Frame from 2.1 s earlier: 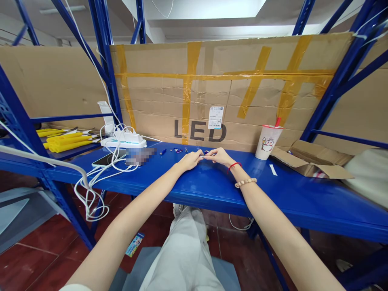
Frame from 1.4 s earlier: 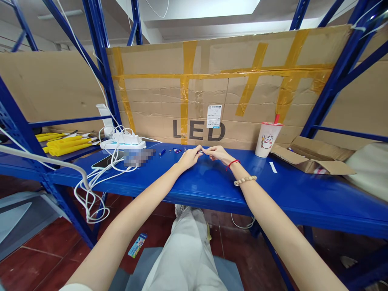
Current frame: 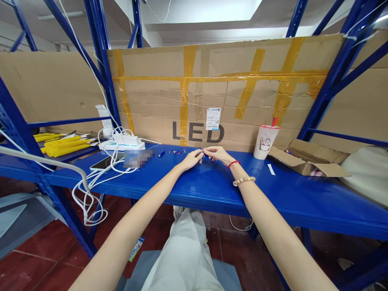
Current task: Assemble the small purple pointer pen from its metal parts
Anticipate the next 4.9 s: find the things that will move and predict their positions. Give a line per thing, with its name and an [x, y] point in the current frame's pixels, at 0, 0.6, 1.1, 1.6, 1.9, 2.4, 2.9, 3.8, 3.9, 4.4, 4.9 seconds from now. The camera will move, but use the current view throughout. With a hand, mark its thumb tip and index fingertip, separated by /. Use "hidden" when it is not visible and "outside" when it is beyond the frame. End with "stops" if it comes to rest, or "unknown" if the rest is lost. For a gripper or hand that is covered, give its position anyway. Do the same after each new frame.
left hand: [203, 153]/[204, 157] [203, 152]/[204, 158] [204, 154]/[205, 158] [205, 152]/[206, 157] [206, 155]/[206, 159] [205, 157]/[205, 157] [205, 154]/[205, 153] [202, 149]/[204, 148] [203, 149]/[204, 148] [204, 150]/[205, 150] [204, 150]/[205, 152]

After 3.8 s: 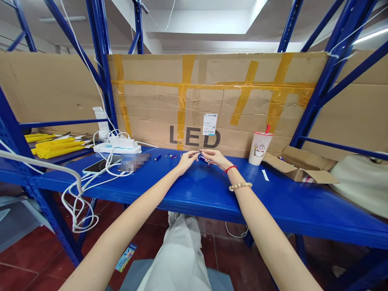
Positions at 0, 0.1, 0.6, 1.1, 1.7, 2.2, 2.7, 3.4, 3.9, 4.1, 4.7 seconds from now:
small purple pointer pen barrel: [196, 154] [196, 153] [197, 154] [197, 155] [197, 158] [194, 158] [197, 155] [196, 162] stops
right hand: [201, 154]/[199, 151] [201, 154]/[199, 151] [201, 154]/[200, 152] [201, 155]/[201, 155] [200, 160]/[200, 159] [200, 160]/[200, 159] [200, 155]/[200, 156] [201, 156]/[199, 157] [200, 154]/[199, 151] stops

